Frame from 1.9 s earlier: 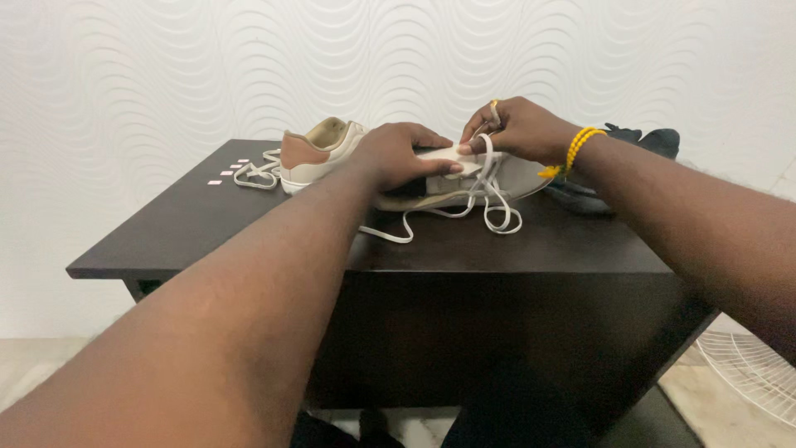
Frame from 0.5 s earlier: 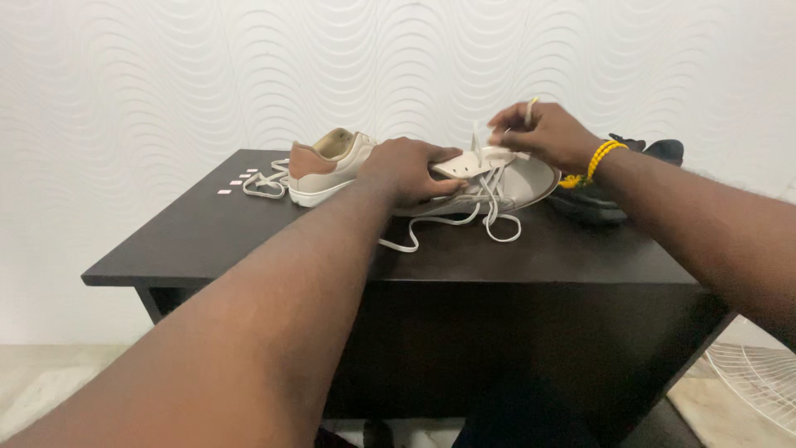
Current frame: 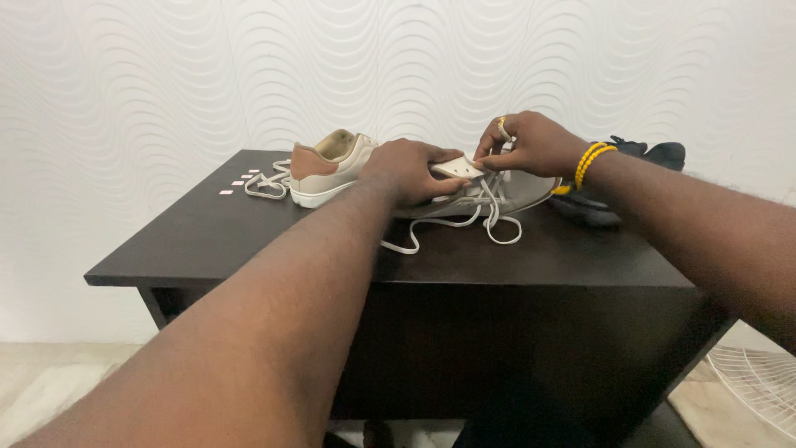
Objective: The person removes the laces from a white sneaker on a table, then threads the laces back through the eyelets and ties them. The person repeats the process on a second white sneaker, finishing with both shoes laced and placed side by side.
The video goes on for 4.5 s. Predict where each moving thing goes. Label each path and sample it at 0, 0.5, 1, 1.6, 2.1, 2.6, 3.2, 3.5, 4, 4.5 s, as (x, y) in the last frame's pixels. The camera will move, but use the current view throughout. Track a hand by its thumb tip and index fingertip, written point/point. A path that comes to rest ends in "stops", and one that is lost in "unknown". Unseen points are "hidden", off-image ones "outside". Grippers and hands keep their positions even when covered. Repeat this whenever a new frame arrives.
white sneaker with tan heel: (470, 190) (471, 192) (470, 189) (471, 191) (472, 193) (474, 190) (470, 191) (468, 192) (460, 188) (462, 171)
white shoelace: (490, 199) (491, 200) (489, 191) (490, 193) (489, 188) (492, 189) (488, 186) (483, 187) (483, 186) (487, 171)
left hand: (468, 190)/(458, 159) (470, 186)/(457, 157) (466, 185)/(458, 157) (470, 189)/(457, 160) (471, 189)/(457, 160) (469, 184)/(458, 159) (467, 188)/(454, 163) (467, 184)/(454, 158) (469, 163)/(453, 162) (465, 115)/(438, 135)
right hand: (480, 167)/(484, 163) (480, 155)/(491, 147) (482, 121)/(489, 131) (483, 124)/(491, 133) (484, 115)/(490, 129) (482, 140)/(487, 146) (467, 153)/(471, 156) (461, 143)/(465, 119) (494, 127)/(504, 165) (479, 160)/(513, 154)

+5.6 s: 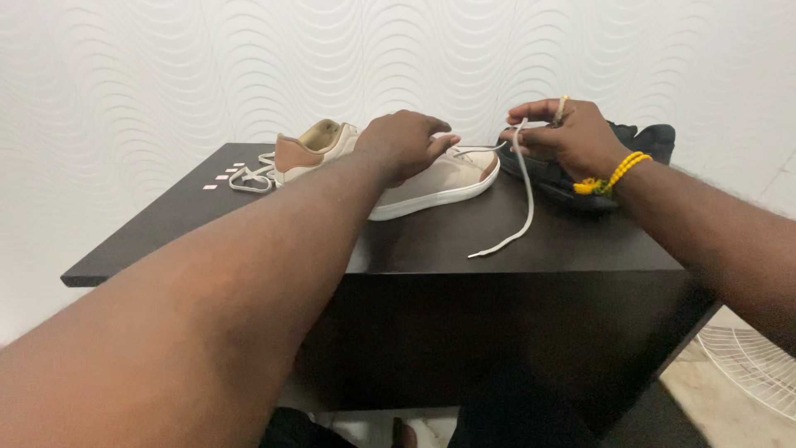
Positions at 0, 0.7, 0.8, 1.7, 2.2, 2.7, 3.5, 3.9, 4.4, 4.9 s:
white sneaker with tan heel: (435, 182) (426, 179) (426, 179) (426, 179) (433, 180) (441, 181) (447, 180) (451, 180) (451, 181) (456, 183)
white shoelace: (520, 162) (498, 96) (496, 101) (488, 168) (480, 177) (468, 180) (479, 175) (480, 171) (487, 172) (490, 174)
left hand: (459, 139)/(443, 132) (412, 99)/(413, 107) (384, 107)/(386, 111) (435, 106)/(421, 98) (425, 139)/(422, 133) (443, 133)/(436, 129) (455, 131)/(431, 136) (464, 110)/(442, 132) (451, 113)/(436, 129) (464, 126)/(452, 140)
right hand: (520, 133)/(512, 118) (542, 89)/(555, 102) (556, 93)/(561, 99) (471, 122)/(472, 123) (462, 137)/(465, 141) (466, 145)/(470, 153) (463, 121)/(469, 126) (465, 103)/(468, 122) (462, 136)/(468, 144) (463, 99)/(461, 108)

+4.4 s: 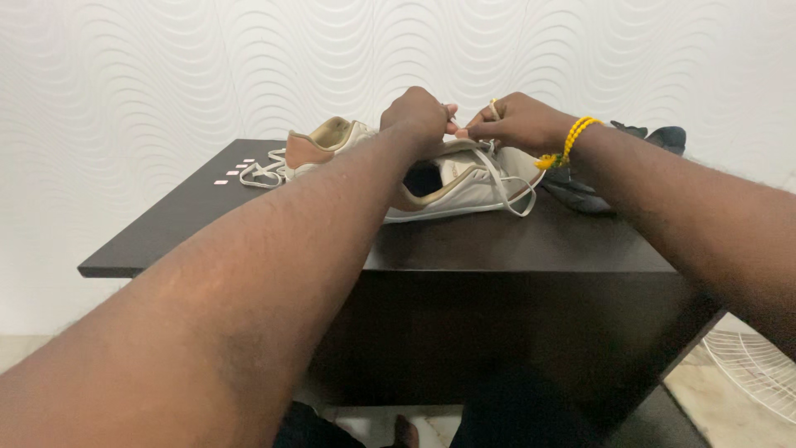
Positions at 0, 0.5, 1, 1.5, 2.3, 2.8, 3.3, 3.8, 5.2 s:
white shoelace: (493, 172) (496, 174) (491, 169) (484, 161) (485, 162) (487, 160) (481, 159) (492, 144) (488, 154)
left hand: (457, 112)/(442, 128) (470, 125)/(458, 139) (479, 133)/(458, 146) (468, 103)/(451, 131) (448, 118)/(446, 132) (459, 121)/(441, 124) (436, 114)/(432, 83) (431, 119)/(422, 122) (468, 110)/(460, 120)
right hand: (469, 135)/(474, 143) (471, 98)/(468, 107) (472, 87)/(478, 97) (459, 126)/(468, 130) (468, 123)/(474, 134) (471, 121)/(473, 133) (481, 114)/(466, 108) (542, 68)/(546, 66) (513, 121)/(490, 80)

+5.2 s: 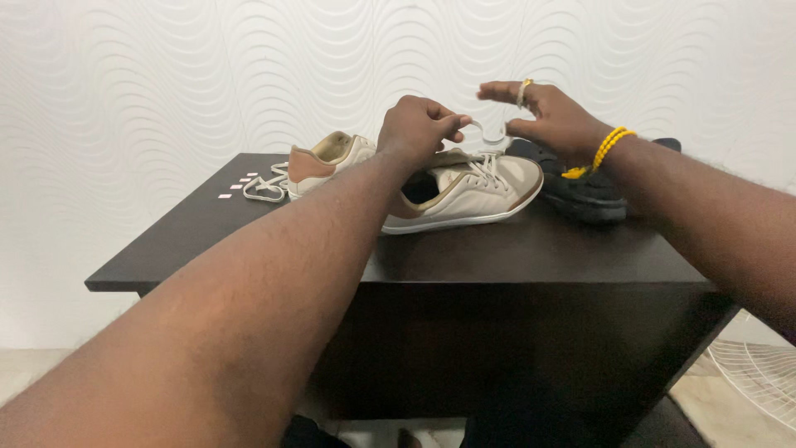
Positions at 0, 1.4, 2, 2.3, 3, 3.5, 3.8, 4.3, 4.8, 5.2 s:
white shoelace: (488, 164) (475, 168) (486, 173) (488, 177) (486, 192) (484, 185) (482, 182) (481, 186) (480, 183) (476, 178)
left hand: (467, 121)/(460, 131) (456, 188)/(447, 157) (461, 187)/(467, 174) (468, 194)/(478, 192) (463, 206)/(471, 201) (468, 197)/(462, 175) (470, 195)/(464, 177) (471, 199)/(464, 194) (471, 195)/(461, 190) (467, 182)/(459, 176)
right hand: (512, 131)/(489, 91) (482, 157)/(474, 149) (486, 161)/(480, 164) (487, 172)/(483, 178) (493, 176)/(486, 183) (485, 182)/(481, 180) (481, 172)/(483, 178) (488, 178)/(483, 180) (485, 176)/(486, 185) (485, 176)/(475, 164)

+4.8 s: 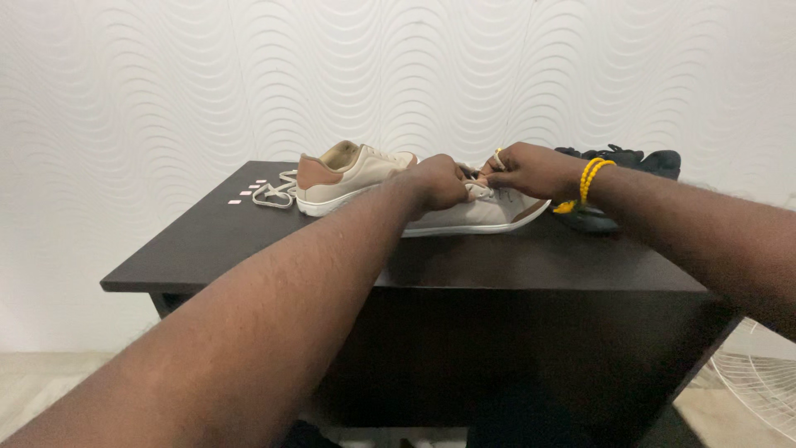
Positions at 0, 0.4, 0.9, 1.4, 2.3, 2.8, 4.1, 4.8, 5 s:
white sneaker with tan heel: (465, 208) (459, 204) (458, 193) (455, 184) (459, 177) stops
white shoelace: (481, 189) (478, 184) (477, 175) (475, 183) (471, 184) stops
left hand: (472, 200)/(463, 195) (469, 188)/(461, 182) (455, 200)/(452, 175) (432, 193)/(436, 183) (417, 196)/(464, 166) (420, 207)/(461, 176) stops
right hand: (486, 182)/(488, 191) (486, 182)/(476, 170) (476, 195)/(479, 205) (486, 185)/(471, 204) (466, 194)/(467, 201) (466, 193)/(463, 201) (459, 197)/(463, 214) (457, 195)/(457, 210) (463, 191)/(463, 200)

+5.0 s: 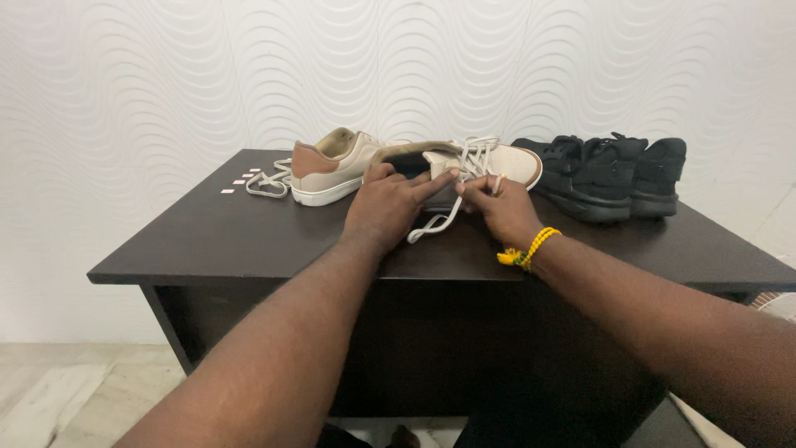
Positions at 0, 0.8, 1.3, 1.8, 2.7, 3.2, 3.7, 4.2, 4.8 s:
white shoelace: (463, 180) (463, 198) (450, 203) (445, 210) (444, 221) (409, 183) (357, 176) (362, 202) (380, 220)
left hand: (417, 203)/(457, 170) (416, 198)/(456, 173) (416, 198)/(456, 173) (420, 200)/(455, 171) (440, 209)/(431, 187) (382, 178)/(392, 175) (252, 167)/(250, 147) (272, 148)/(269, 167) (399, 103)/(401, 93)
right hand: (458, 186)/(458, 196) (459, 187)/(460, 205) (454, 189)/(455, 204) (441, 210)/(444, 218) (462, 200)/(468, 177) (462, 228)/(460, 171) (456, 224)/(459, 174) (459, 228)/(458, 174) (467, 218)/(458, 173)

